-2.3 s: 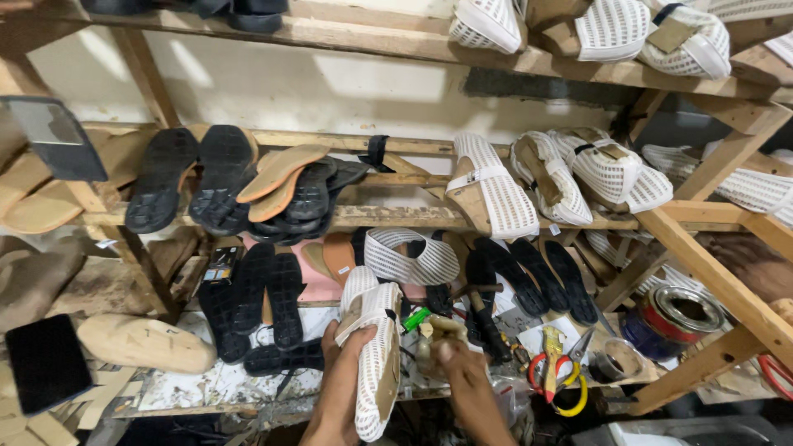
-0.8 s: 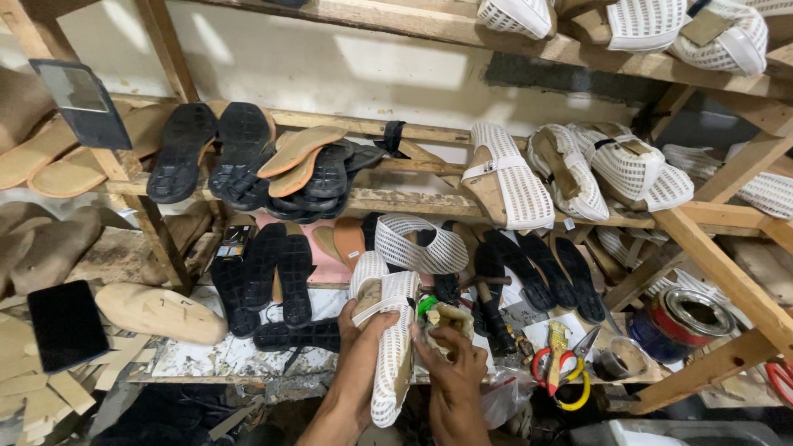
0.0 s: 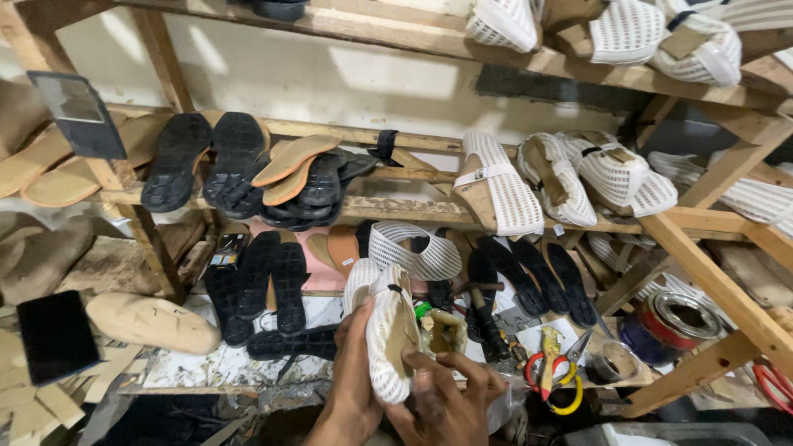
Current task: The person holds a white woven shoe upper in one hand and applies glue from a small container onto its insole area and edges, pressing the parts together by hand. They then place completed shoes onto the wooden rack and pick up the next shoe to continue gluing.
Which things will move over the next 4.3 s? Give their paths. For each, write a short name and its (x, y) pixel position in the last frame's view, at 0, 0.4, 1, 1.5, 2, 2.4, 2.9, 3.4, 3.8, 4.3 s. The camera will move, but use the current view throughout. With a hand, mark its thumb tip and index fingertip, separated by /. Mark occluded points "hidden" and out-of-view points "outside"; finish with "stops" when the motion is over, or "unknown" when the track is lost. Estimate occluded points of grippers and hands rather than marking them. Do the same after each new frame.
white woven shoe on a last: (392, 337) (380, 324) (360, 346) (402, 347) (404, 351) (399, 350) (394, 343) (392, 341) (385, 342) (373, 352)
left hand: (358, 304)/(372, 308) (379, 361)/(376, 331) (381, 381)/(345, 310) (394, 360)/(405, 333) (392, 366)/(405, 332) (393, 368)/(392, 324) (391, 362)/(376, 309) (394, 382)/(376, 301) (387, 393)/(378, 304) (348, 334)/(372, 323)
right hand: (384, 399)/(427, 370) (405, 329)/(454, 257) (446, 334)/(450, 326) (425, 372)/(436, 347) (432, 382)/(416, 351) (424, 372)/(419, 364) (407, 372)/(403, 365) (432, 351)/(411, 329) (434, 334)/(416, 297) (430, 348)/(438, 329)

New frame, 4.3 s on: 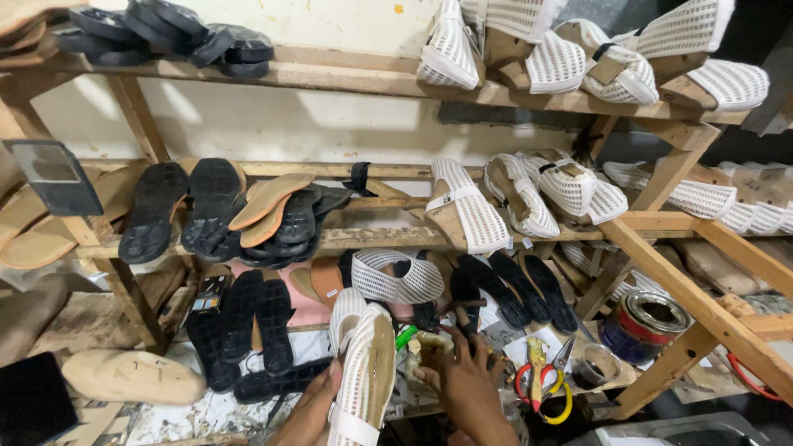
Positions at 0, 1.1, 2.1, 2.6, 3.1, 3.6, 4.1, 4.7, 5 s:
white woven shoe on a last: (364, 382) (373, 400) (376, 409) (370, 402) (375, 370) (419, 222) (391, 195) (394, 201) (394, 201)
white woven shoe on a last: (346, 318) (346, 318) (346, 318) (346, 318) (346, 318) (346, 318) (346, 318) (334, 365) (322, 394)
left hand: (338, 366)/(361, 352) (355, 388)/(375, 366) (354, 390)/(376, 389) (348, 373)/(379, 374) (333, 342)/(327, 313) (356, 347)/(361, 317) (301, 442)/(314, 436) (361, 384)/(342, 366) (322, 396)/(332, 380)
right hand: (421, 371)/(426, 351) (423, 393)/(400, 348) (426, 400)/(401, 383) (390, 428)/(371, 415) (475, 388)/(454, 372) (431, 287)/(502, 237) (393, 247)/(425, 182) (402, 412)/(431, 366) (378, 407)/(416, 361)

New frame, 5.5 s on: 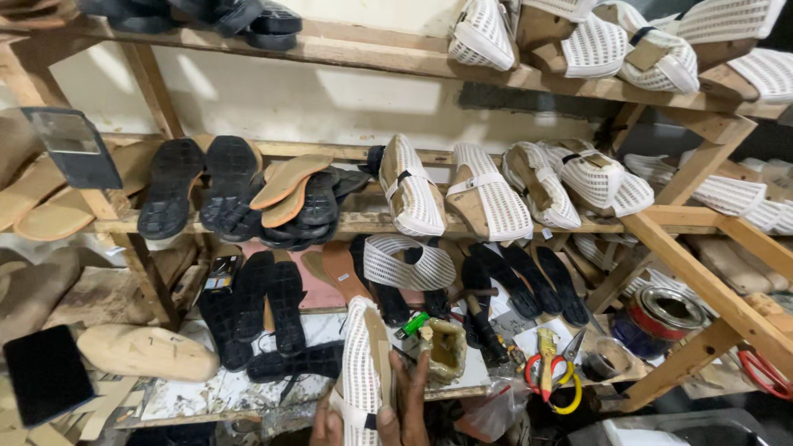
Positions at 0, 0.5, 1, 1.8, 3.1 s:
white woven shoe on a last: (365, 375) (355, 396) (376, 396) (350, 406) (353, 380)
left hand: (344, 370)/(357, 358) (368, 382)/(382, 374) (373, 381)/(389, 376) (314, 393)/(349, 382) (314, 375)/(348, 372)
right hand: (388, 403)/(427, 357) (401, 385)/(440, 344) (385, 402)/(441, 358) (443, 362)/(446, 334) (434, 362)/(437, 343)

